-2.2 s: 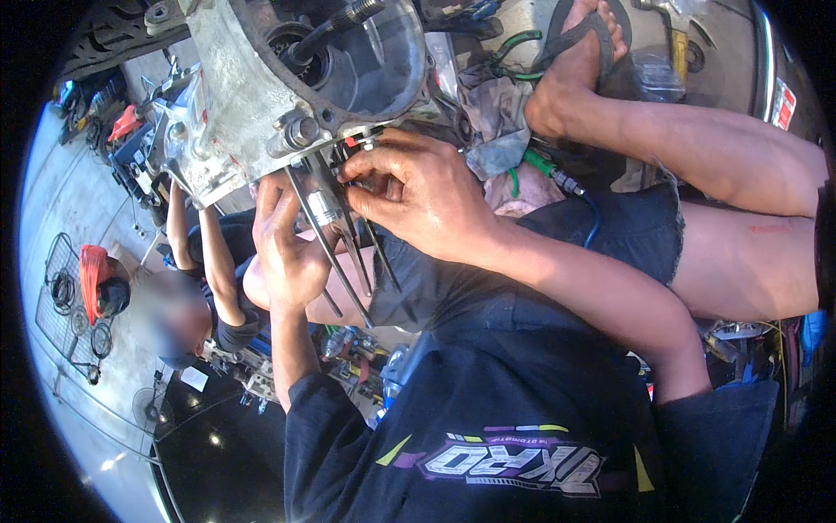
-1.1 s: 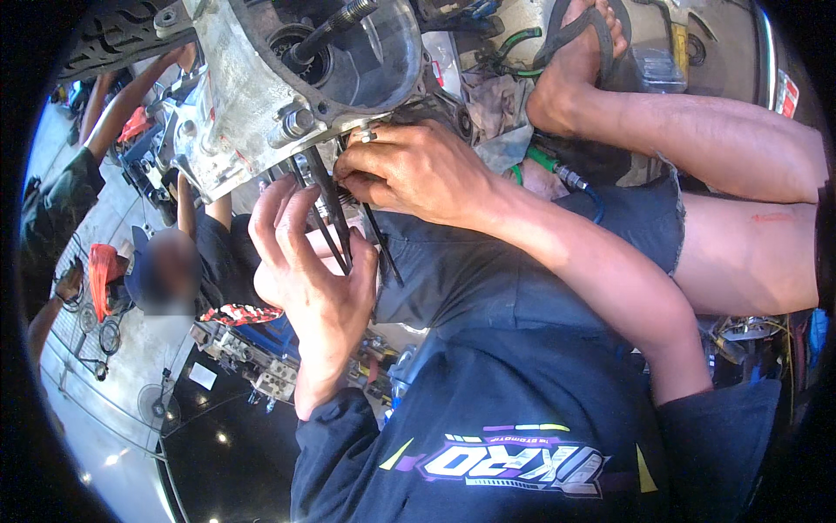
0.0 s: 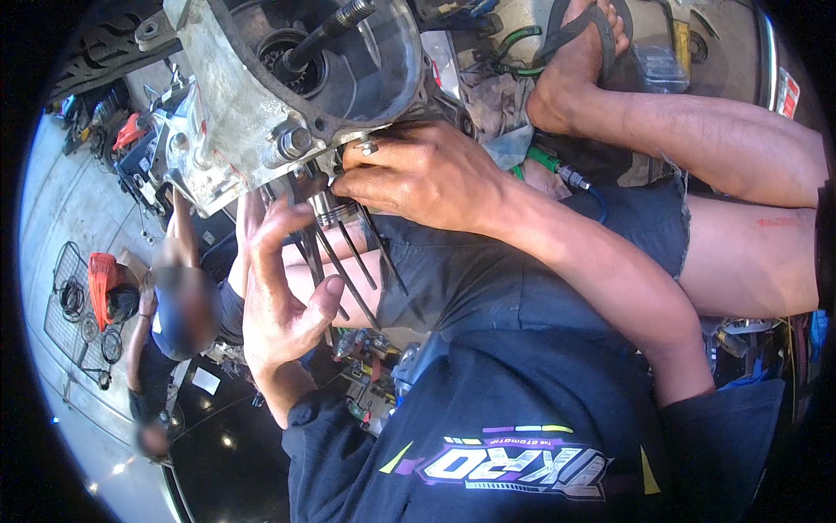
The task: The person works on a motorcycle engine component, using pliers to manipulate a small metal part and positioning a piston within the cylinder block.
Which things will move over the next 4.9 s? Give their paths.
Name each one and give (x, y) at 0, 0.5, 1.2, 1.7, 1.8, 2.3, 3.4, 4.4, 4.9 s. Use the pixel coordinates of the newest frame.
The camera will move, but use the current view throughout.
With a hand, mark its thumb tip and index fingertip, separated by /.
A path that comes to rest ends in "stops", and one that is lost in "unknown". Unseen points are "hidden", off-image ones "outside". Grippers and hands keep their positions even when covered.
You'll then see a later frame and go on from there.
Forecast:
left hand: (334, 280)/(302, 216) (306, 263)/(325, 230) (334, 239)/(332, 212) (337, 225)/(320, 217) (337, 225)/(319, 220) (330, 222)/(319, 214) (339, 225)/(317, 214) (340, 228)/(321, 210) (337, 232)/(317, 215)
right hand: (361, 196)/(354, 191) (361, 191)/(356, 177) (375, 190)/(373, 173) (384, 187)/(386, 171) (381, 188)/(379, 172) (372, 191)/(362, 173) (373, 222)/(382, 212) (374, 215)/(368, 199) (359, 199)/(371, 178)

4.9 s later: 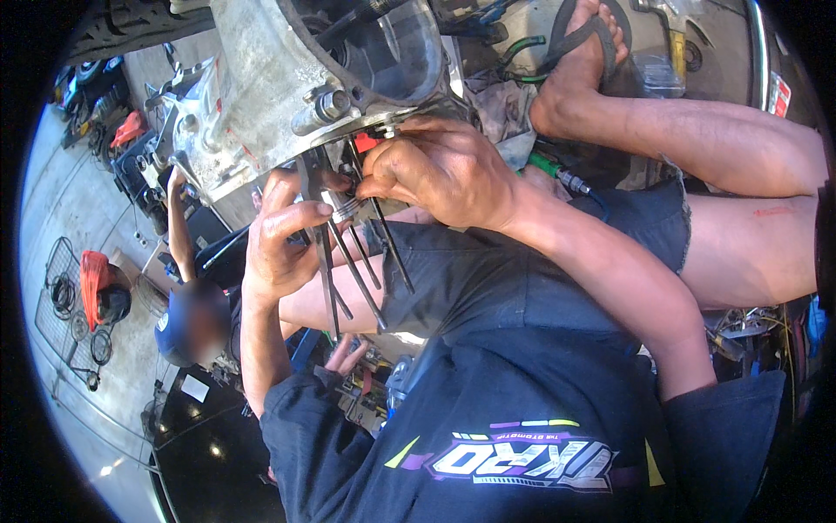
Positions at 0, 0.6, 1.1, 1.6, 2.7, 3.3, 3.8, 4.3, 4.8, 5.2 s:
left hand: (343, 228)/(326, 206) (333, 220)/(334, 207) (329, 221)/(336, 199) (332, 220)/(338, 202) (341, 223)/(314, 187) (355, 217)/(342, 199) (353, 215)/(328, 202) (352, 218)/(322, 195) stops
right hand: (370, 192)/(384, 170) (380, 189)/(375, 173) (378, 194)/(379, 179) (392, 188)/(387, 181) (384, 194)/(378, 177) (396, 189)/(385, 168) (399, 193)/(390, 172) (403, 207)/(397, 179) (404, 191)/(393, 175) (401, 192)/(397, 174)

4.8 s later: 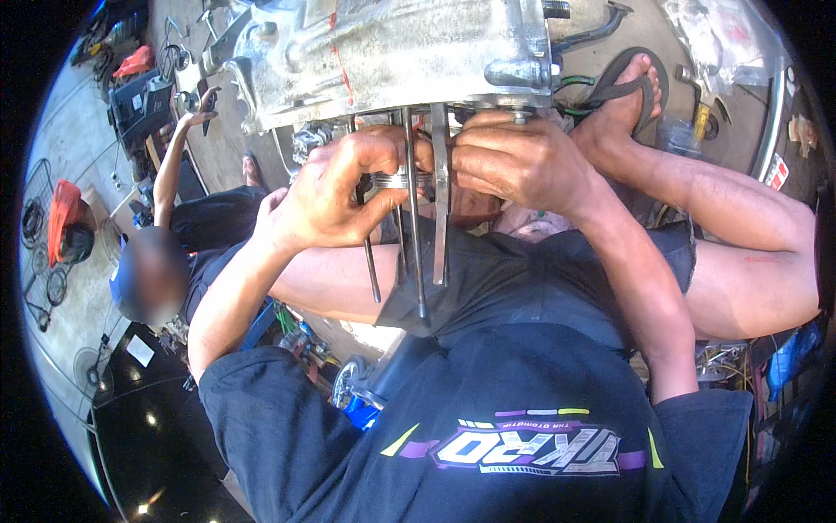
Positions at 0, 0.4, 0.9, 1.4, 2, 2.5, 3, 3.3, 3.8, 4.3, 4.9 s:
silver piston: (393, 180) (396, 179) (396, 180) (368, 175) (390, 172) (396, 165) (400, 158) (389, 175) (374, 195) (370, 216) (407, 186)
green-handled needle-nose pliers: (564, 95) (564, 95) (564, 95) (564, 95) (564, 95) (564, 95) (594, 151) (555, 204) (504, 208) (493, 206) (516, 168)
left hand: (401, 192)/(388, 159) (399, 194)/(387, 165) (400, 195)/(383, 169) (378, 175)/(384, 162) (397, 174)/(431, 159) (395, 172)/(423, 153) (399, 174)/(411, 147) (392, 187)/(393, 154) (383, 189)/(358, 182) (374, 198)/(350, 190) (400, 190)/(396, 163)
right hand: (464, 182)/(463, 163) (465, 181)/(467, 163) (459, 178)/(462, 161) (500, 202)/(469, 176) (565, 172)/(564, 167) (559, 110)/(548, 87) (615, 138)/(607, 120) (570, 230)/(545, 187) (534, 232)/(512, 209) (534, 231)/(500, 206) (542, 199)/(501, 167)

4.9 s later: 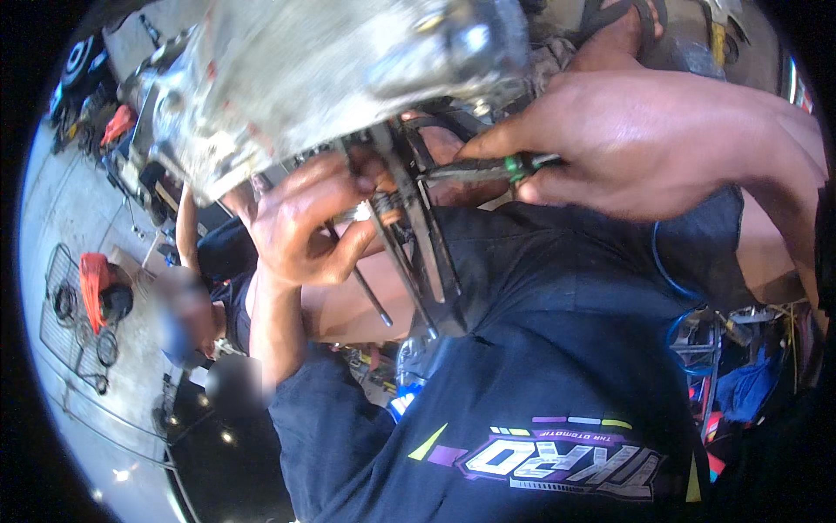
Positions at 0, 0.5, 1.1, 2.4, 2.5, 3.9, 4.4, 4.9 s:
silver piston: (379, 208) (352, 199) (357, 199) (353, 201) (355, 200) (364, 193) (374, 202) (378, 203)
green-handled needle-nose pliers: (494, 169) (450, 182) (449, 182) (447, 225) (449, 226) (462, 235) (479, 220) (458, 171)
left hand: (374, 211)/(355, 189) (376, 209)/(356, 164) (380, 210)/(359, 162) (374, 210)/(343, 155) (375, 209)/(340, 153) (364, 226)/(360, 200) (363, 220)/(363, 201) (364, 219)/(371, 195)
right hand: (543, 190)/(485, 155) (541, 169)/(478, 128) (542, 162)/(475, 121) (505, 228)/(467, 166) (504, 228)/(470, 166) (492, 260)/(459, 177) (515, 245)/(450, 161) (550, 154)/(451, 131)

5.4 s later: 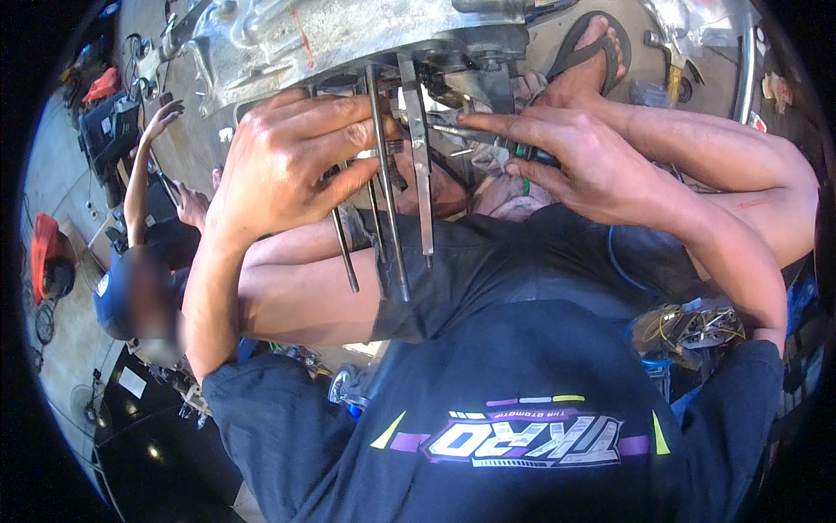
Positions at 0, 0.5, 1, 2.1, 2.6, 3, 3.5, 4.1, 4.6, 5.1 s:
green-handled needle-nose pliers: (499, 141) (519, 166) hidden hidden hidden hidden hidden hidden hidden (531, 145)
left hand: (366, 163)/(371, 134) (365, 155)/(374, 124) (371, 154)/(381, 122) (379, 158)/(392, 124) (366, 159)/(384, 120) (360, 162)/(381, 113) (362, 164)/(373, 120) (365, 159)/(382, 122) (366, 159)/(384, 122) (357, 158)/(373, 115)
right hand: (518, 163)/(471, 115) (530, 161)/(524, 152) (431, 132)/(419, 120) (440, 124)/(428, 102) (433, 126)/(436, 101) (429, 132)/(428, 105) (430, 133)/(429, 108) (426, 136)/(431, 112) (432, 135)/(432, 111) (541, 149)/(544, 133)

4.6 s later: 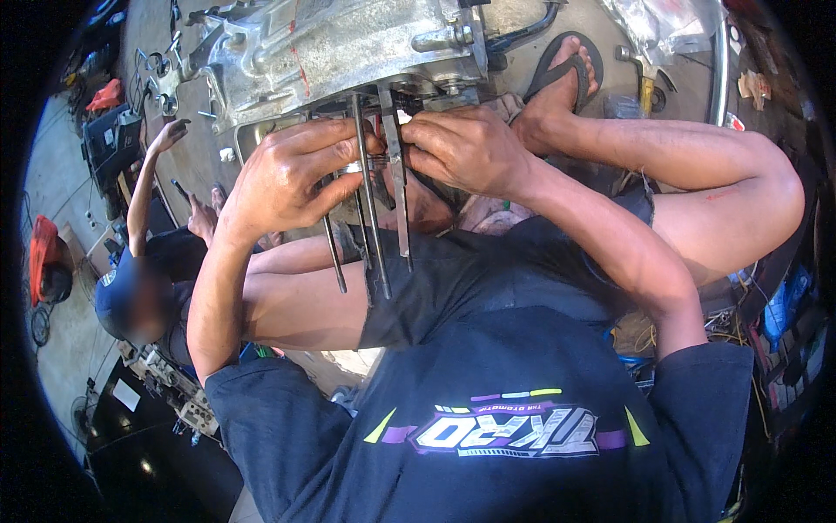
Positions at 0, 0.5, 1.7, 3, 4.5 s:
green-handled needle-nose pliers: hidden (506, 163) (526, 204) (462, 157) (445, 161)
right hand: (411, 156)/(410, 134) (516, 166)/(518, 151) (547, 234)/(539, 211) (502, 163)/(475, 133) (501, 172)/(431, 139)

